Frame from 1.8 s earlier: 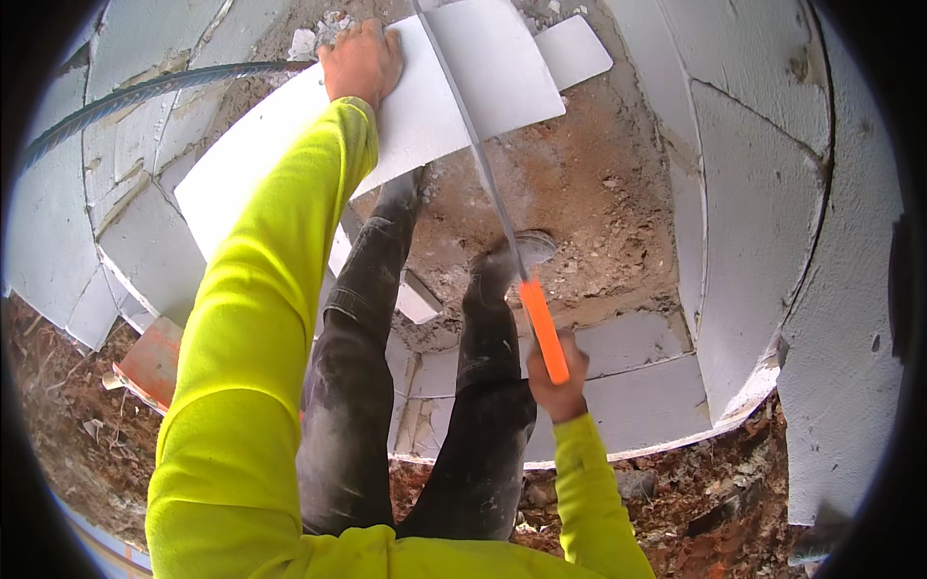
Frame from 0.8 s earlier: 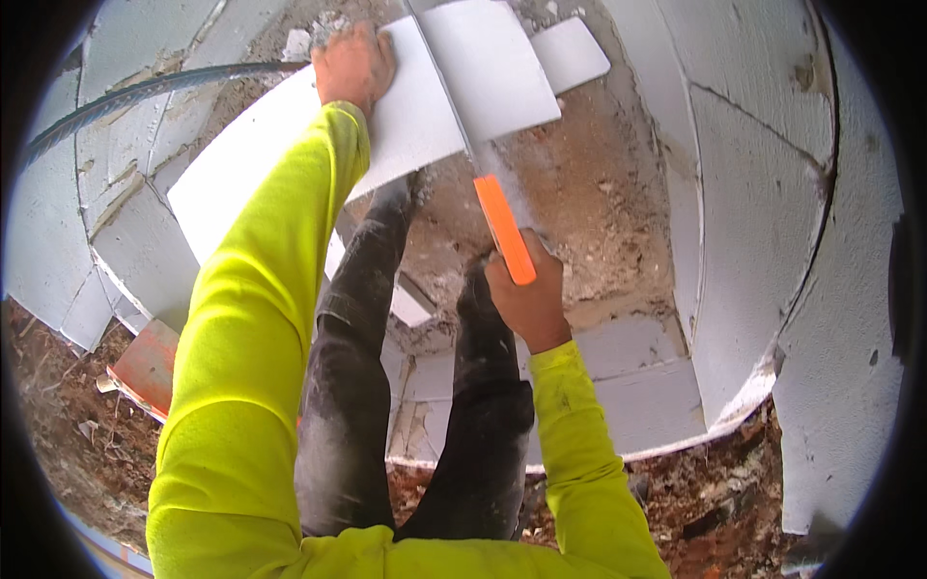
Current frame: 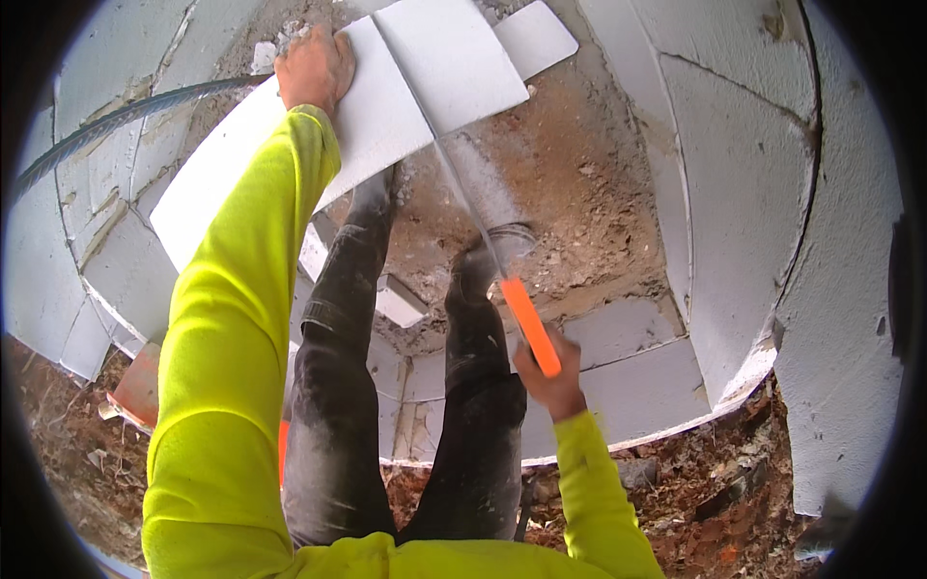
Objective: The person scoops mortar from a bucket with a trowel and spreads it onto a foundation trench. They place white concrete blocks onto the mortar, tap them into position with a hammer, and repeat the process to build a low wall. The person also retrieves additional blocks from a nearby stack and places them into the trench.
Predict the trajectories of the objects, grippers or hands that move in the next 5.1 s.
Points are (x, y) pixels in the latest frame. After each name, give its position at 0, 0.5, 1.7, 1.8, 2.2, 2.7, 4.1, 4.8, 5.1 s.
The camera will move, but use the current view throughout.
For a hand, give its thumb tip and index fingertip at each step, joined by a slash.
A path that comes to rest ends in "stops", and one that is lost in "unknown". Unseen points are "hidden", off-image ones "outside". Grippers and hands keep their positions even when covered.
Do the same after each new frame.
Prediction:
hand saw with orange handle: (475, 220) (438, 141) (457, 59) (441, 39) stops
long white concrete block: (301, 142) (320, 121) (270, 177) (233, 199) (176, 292) stops
mortar-stained bucket: (138, 391) (138, 391) (138, 391) (138, 391) (138, 391) (152, 415) outside outside (461, 565)
trowel with wooden handle: (107, 410) (107, 410) (107, 410) (107, 410) (107, 410) (107, 410) (522, 391) (643, 332) (637, 252)
left hand: (342, 34)/(325, 39) (327, 28)/(315, 22) (303, 173)/(279, 127) (319, 252)/(285, 208) (259, 430)/(268, 411) (190, 402)/(199, 392) outside outside outside
right hand: (508, 310)/(507, 288) (477, 270)/(481, 235) (539, 211)/(530, 174) (532, 205)/(519, 162) (570, 391)/(562, 351) (575, 526)/(590, 502) outside (644, 509)/(653, 484) (644, 421)/(683, 400)

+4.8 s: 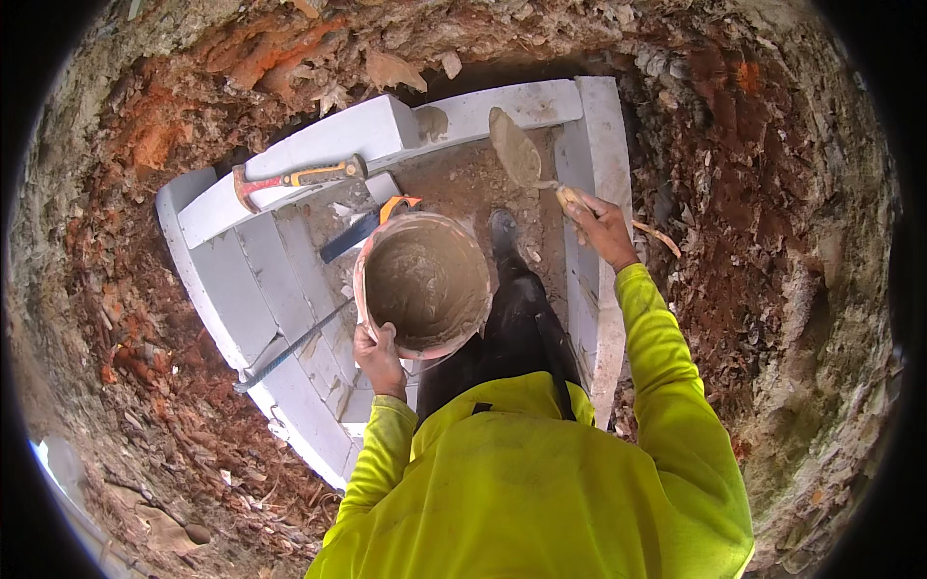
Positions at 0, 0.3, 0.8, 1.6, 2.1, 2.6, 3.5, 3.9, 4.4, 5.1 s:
mortar-stained bucket: (423, 284) (412, 313) (416, 307) (433, 287) (448, 266) (466, 254) (446, 279) (445, 277) (445, 275) (408, 296)
trowel with wooden handle: (530, 168) (493, 158) (571, 136) (487, 153) (493, 274) (543, 277) (569, 140) (531, 146) (482, 280) (453, 173)
left hand: (386, 325)/(383, 332) (381, 351)/(379, 359) (384, 351)/(380, 358) (397, 328)/(391, 334) (417, 293)/(415, 297) (415, 280)/(411, 294) (403, 307)/(401, 319) (401, 305)/(402, 318) (413, 298)/(410, 304) (367, 328)/(369, 338)
right hand: (573, 210)/(569, 195) (518, 196)/(516, 164) (571, 180)/(578, 150) (511, 196)/(509, 168) (525, 284)/(522, 268) (572, 290)/(556, 273) (576, 179)/(584, 154) (552, 183)/(558, 160) (515, 293)/(515, 282) (488, 210)/(486, 192)

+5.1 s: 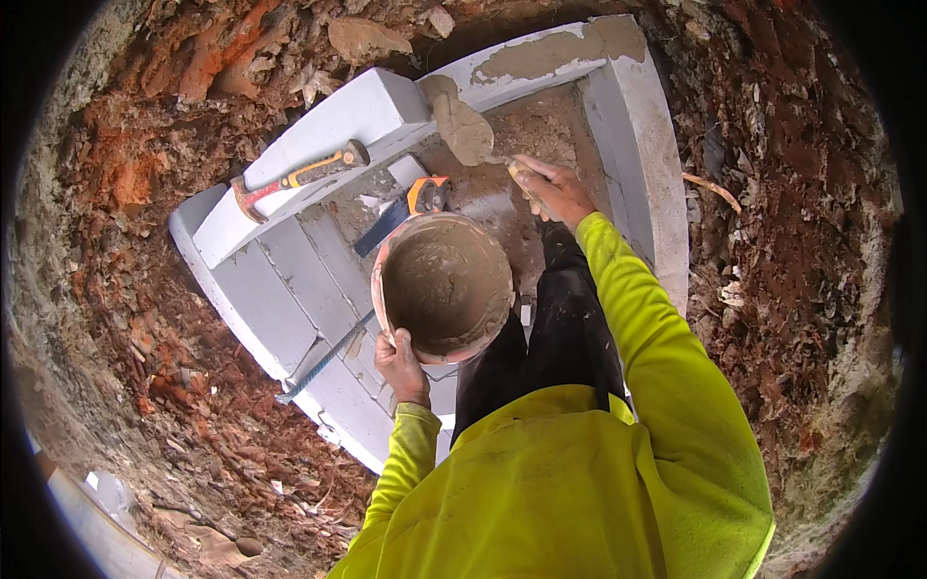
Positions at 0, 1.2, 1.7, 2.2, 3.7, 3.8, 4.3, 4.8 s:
mortar-stained bucket: (442, 287) (444, 311) (458, 289) (443, 283) (445, 302) stops
trowel with wooden handle: (478, 145) (432, 163) (499, 302) (526, 136) (648, 96) (651, 106) (631, 83) (512, 277)
left hand: (400, 327)/(404, 339) (405, 353)/(412, 362) (442, 326)/(437, 334) (404, 329)/(410, 342) (410, 343)/(416, 351) (411, 342)/(416, 352) (417, 342)/(423, 353) (437, 345)/(437, 353)
right hand: (518, 178)/(513, 159) (482, 198)/(475, 166) (517, 310)/(499, 297) (563, 172)/(557, 146) (656, 130)/(653, 94) (657, 140)/(657, 105) (629, 140)/(638, 106) (511, 314)/(488, 289)

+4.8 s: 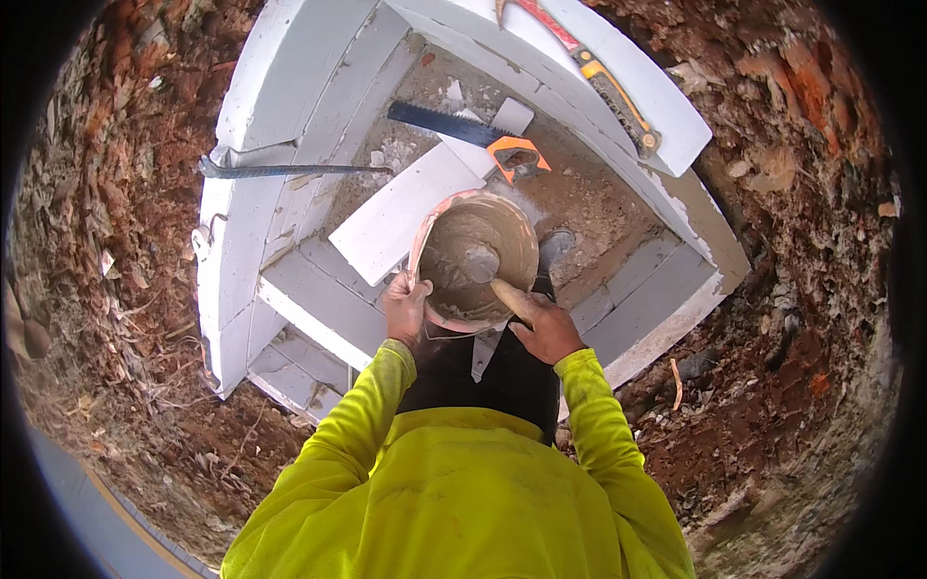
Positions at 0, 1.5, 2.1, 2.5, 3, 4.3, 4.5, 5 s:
long white concrete block: (403, 210) (403, 210) (400, 262) (490, 327) (620, 322) (723, 256) (719, 249) (702, 219)
mortar-stained bucket: (474, 261) (292, 331) stops
trowel with wooden handle: (490, 275) (260, 329) stops
left hand: (428, 283)/(422, 290) (359, 286)/(350, 289) (337, 313)/(345, 313) (342, 366)/(353, 338) (470, 263)/(472, 260) (664, 154)/(640, 157) (674, 167)/(643, 167) (669, 237)/(669, 195)
right hand: (518, 327)/(519, 291) (464, 200)/(476, 216) (461, 250)/(474, 257) (622, 360)/(606, 345) (681, 383)/(671, 374) (767, 329)/(756, 325) (766, 316)/(752, 317) (779, 293)/(768, 300)

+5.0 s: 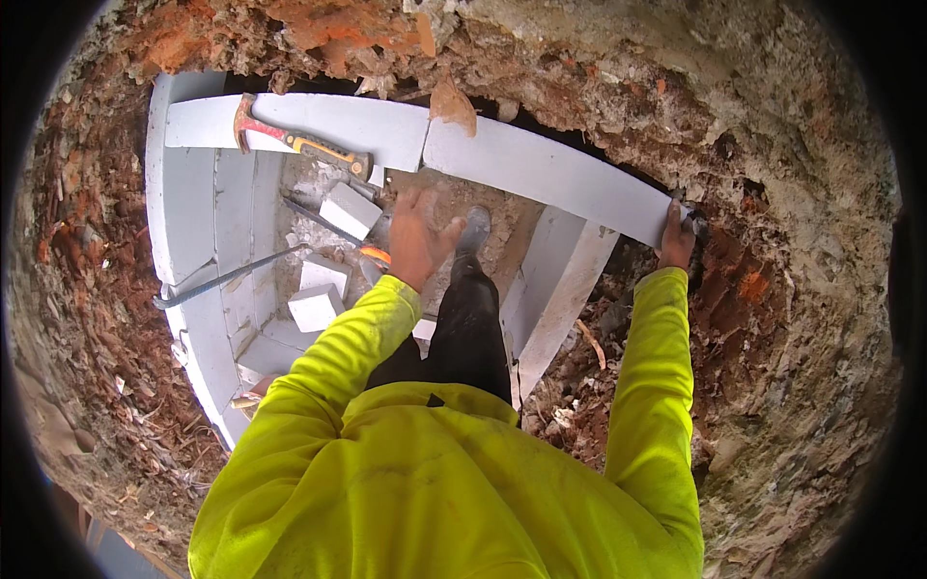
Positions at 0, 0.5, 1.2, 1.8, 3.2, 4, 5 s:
red and yellow claw hammer: (295, 142) (295, 142) (295, 142) (295, 142) (442, 261) (508, 223) (532, 232)
left hand: (459, 220)/(437, 185) (421, 165)/(463, 102) (421, 155)/(449, 100) (429, 134)/(446, 101) (394, 164)/(383, 128) (431, 128)/(402, 86) (427, 128)/(401, 87)
right hand: (676, 201)/(676, 213) (679, 196)/(685, 204) (677, 199)/(682, 214) (671, 202)/(696, 211) (426, 287)/(451, 270) (487, 242)/(507, 241) (509, 254)/(526, 251)

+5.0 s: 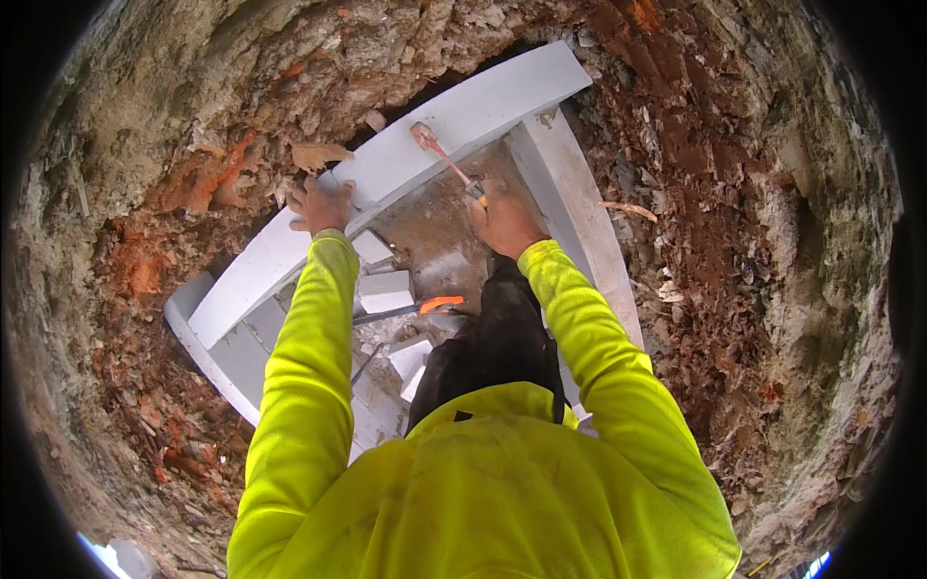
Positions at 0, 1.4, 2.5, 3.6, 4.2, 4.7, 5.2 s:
red and yellow claw hammer: (458, 172) (453, 138) (453, 138) (453, 138) (459, 128) (505, 274) (471, 255)
metal nail: hidden hidden hidden hidden (449, 463) (366, 204) (362, 162)
left hand: (350, 186)/(310, 179) (451, 454)/(450, 453) (559, 426)/(559, 428) (549, 488)/(552, 490) (442, 456)/(444, 459) (358, 202)/(360, 195) (362, 167)/(363, 156)
right hand: (469, 204)/(485, 191) (461, 202)/(437, 189) (331, 249)/(332, 250) (512, 222)/(499, 207) (493, 121)/(485, 96) (494, 285)/(503, 286) (466, 275)/(476, 254)

